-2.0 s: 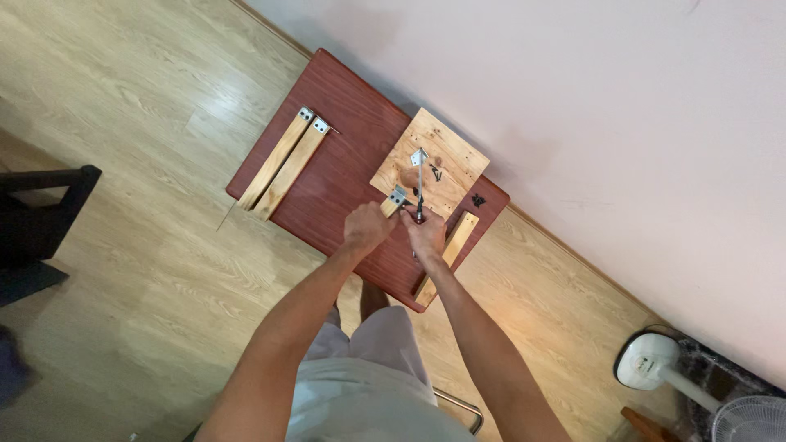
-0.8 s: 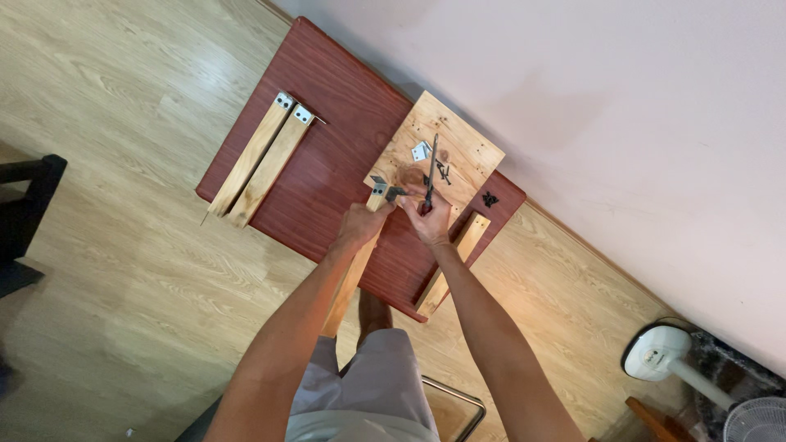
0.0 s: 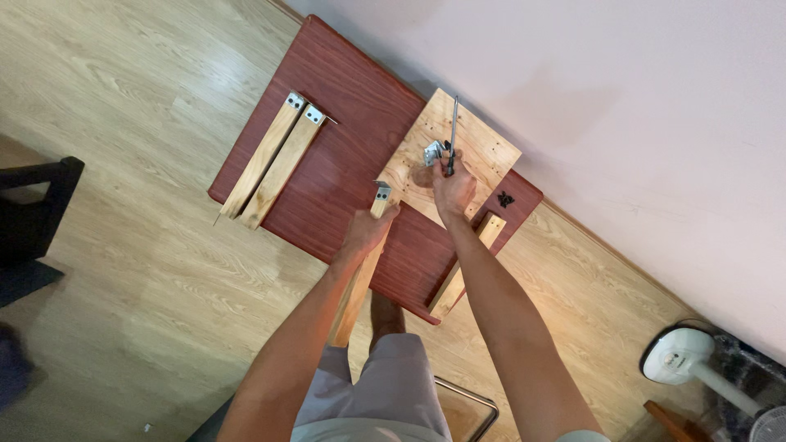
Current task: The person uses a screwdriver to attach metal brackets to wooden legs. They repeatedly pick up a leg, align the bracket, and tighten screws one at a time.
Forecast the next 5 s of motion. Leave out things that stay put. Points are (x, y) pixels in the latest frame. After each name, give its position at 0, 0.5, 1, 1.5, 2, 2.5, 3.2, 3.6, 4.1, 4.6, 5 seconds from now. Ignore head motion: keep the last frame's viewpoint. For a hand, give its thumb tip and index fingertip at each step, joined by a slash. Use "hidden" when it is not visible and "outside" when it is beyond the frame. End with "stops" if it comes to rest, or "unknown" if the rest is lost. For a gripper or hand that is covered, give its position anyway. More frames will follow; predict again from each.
long screwdriver with dark handle: (452, 141) (455, 196) (477, 245) (439, 289) (432, 296) (429, 305) (420, 301) (417, 297) (420, 288) (422, 295) (420, 296)
wooden leg with metal bracket: (362, 268) (358, 270) (350, 268) (328, 268) (325, 266) (324, 259) (328, 251) (325, 251) stops
metal angle bracket: (431, 156) (413, 183) stops
left hand: (400, 207)/(383, 233) (388, 209)/(383, 233) (403, 217)/(391, 218) (390, 235)/(371, 211) (389, 242)/(369, 220) (391, 240)/(370, 213) (387, 248)/(365, 224) (380, 246)/(363, 223) (378, 243)/(364, 222) (378, 240)/(359, 220) (376, 240)/(357, 221)
right hand: (437, 164)/(442, 162) (441, 221)/(444, 210) (481, 305)/(480, 280) (450, 329)/(452, 317) (441, 331)/(444, 322) (432, 340)/(438, 329) (432, 332)/(417, 334) (424, 332)/(425, 324) (430, 319)/(433, 322) stops

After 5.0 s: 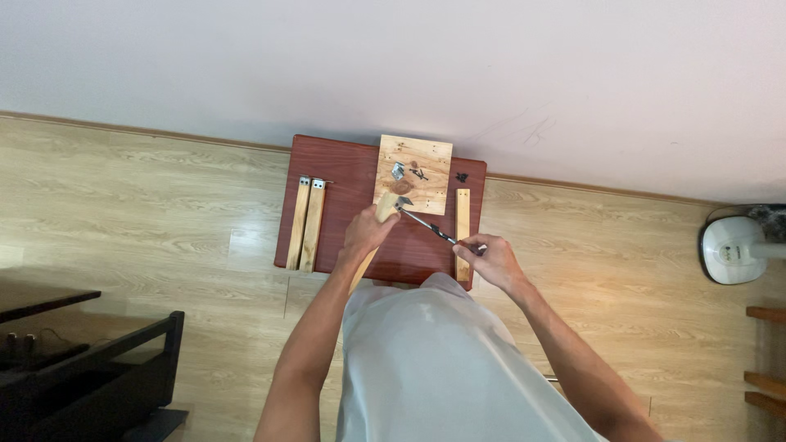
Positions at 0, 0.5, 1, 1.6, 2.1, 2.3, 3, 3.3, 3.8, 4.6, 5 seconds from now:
right hand: (457, 246)/(463, 247) (457, 246)/(461, 264) (457, 252)/(468, 252) (465, 239)/(456, 241) (455, 250)/(459, 255) (463, 249)/(466, 240) (464, 248)/(461, 267) (463, 252)/(472, 252) (476, 237)/(466, 251) (465, 249)/(468, 240) (472, 243)/(464, 251)

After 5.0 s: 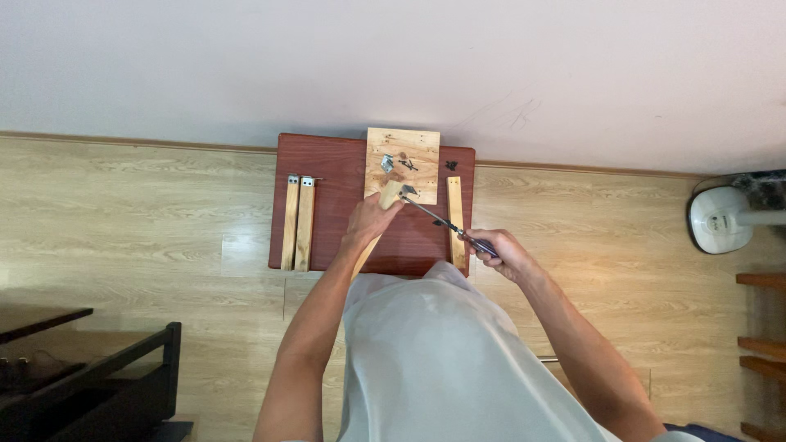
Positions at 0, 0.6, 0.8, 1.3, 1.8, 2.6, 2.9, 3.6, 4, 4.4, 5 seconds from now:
right hand: (471, 231)/(464, 240) (463, 240)/(465, 230) (465, 231)/(467, 225) (467, 229)/(465, 244) (468, 232)/(471, 225) (468, 232)/(470, 238) (466, 230)/(469, 231) (466, 229)/(472, 231) (469, 230)/(474, 239) (463, 239)/(471, 246) (459, 234)/(465, 239)

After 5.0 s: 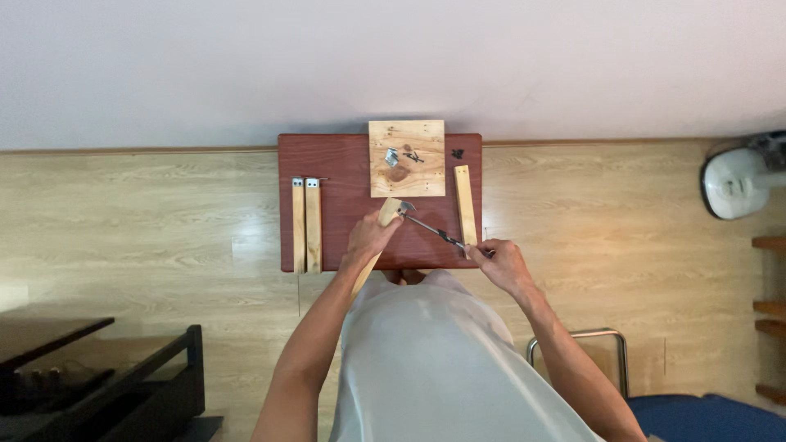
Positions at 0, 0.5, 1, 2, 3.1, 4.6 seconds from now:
long screwdriver with dark handle: (448, 237) (444, 232) (448, 232) (438, 198) (417, 188) (421, 190)
wooden leg with metal bracket: (370, 249) (369, 267) (369, 261) (364, 229) stops
left hand: (402, 220)/(390, 218) (393, 228)/(377, 231) (396, 224)/(379, 228) (401, 206)/(387, 194) (401, 209)/(381, 205) (400, 210)/(381, 205)
right hand: (467, 247)/(473, 251) (464, 239)/(473, 242) (466, 242)/(472, 243) (421, 214)/(425, 221) (405, 204)/(408, 209) (406, 205)/(407, 214)

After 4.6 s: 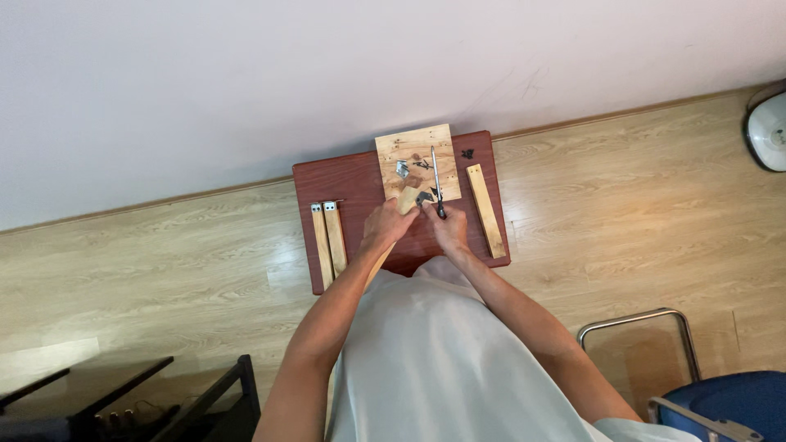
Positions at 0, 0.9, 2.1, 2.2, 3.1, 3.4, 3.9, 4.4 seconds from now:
long screwdriver with dark handle: (438, 188) (458, 161) (453, 186) (462, 207) (439, 206) (438, 209) (440, 213) (440, 217)
wooden leg with metal bracket: (387, 238) (398, 229) (387, 248) (386, 245) (369, 239) (368, 238) (360, 229) (355, 236)
left hand: (419, 210)/(400, 208) (417, 188)/(404, 197) (401, 196)/(389, 210) (400, 196)/(388, 207) (391, 187)/(380, 194) (393, 188)/(383, 193) (393, 194)/(376, 197) (398, 203)/(378, 202)
right hand: (426, 204)/(428, 214) (447, 183)/(450, 181) (461, 199)/(458, 192) (466, 209)/(464, 203) (456, 225)/(460, 222) (453, 227)/(456, 225) (453, 226)/(459, 234) (455, 227)/(465, 244)

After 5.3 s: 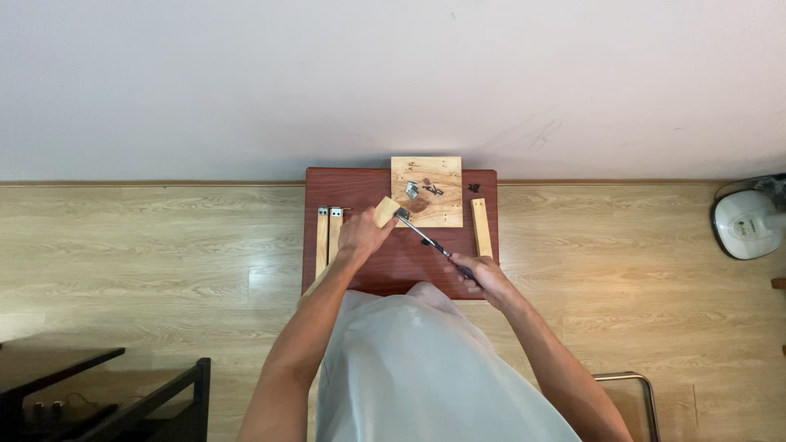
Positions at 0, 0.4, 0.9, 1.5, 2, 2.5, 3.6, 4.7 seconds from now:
right hand: (458, 256)/(451, 272) (451, 261)/(456, 254) (451, 258)/(446, 270) (463, 254)/(449, 254) (450, 269)/(452, 254) (464, 260)/(450, 258) (455, 258)/(439, 269) (458, 260)/(444, 272)

